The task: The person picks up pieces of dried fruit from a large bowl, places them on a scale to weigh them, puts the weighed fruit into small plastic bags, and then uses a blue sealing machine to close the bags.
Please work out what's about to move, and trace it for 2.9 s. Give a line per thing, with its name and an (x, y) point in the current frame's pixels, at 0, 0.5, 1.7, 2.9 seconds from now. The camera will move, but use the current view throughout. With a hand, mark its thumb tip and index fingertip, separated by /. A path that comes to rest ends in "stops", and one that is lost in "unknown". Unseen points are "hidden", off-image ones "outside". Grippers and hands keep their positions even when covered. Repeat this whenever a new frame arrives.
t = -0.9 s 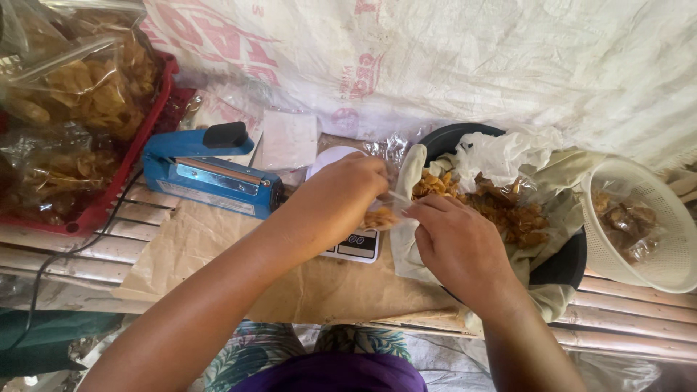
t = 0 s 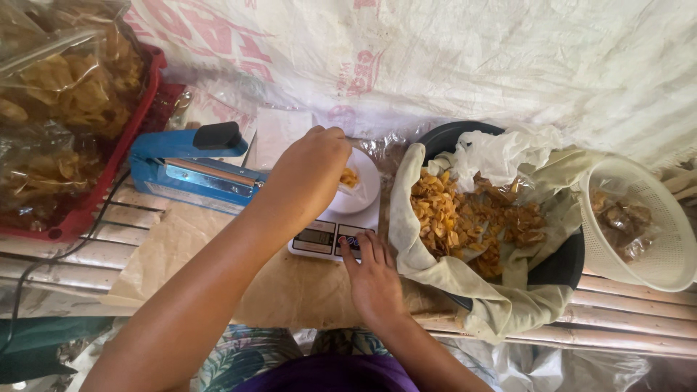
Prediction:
small clear plastic bag of dried fruit: (348, 176) (358, 163) (369, 173) (382, 195)
left hand: (332, 164)/(339, 167) (345, 148)/(355, 146) (362, 171)/(374, 150) (366, 179)/(386, 168)
right hand: (357, 266)/(348, 238) (366, 266)/(348, 239) (395, 216)/(378, 187) (419, 175)/(412, 163)

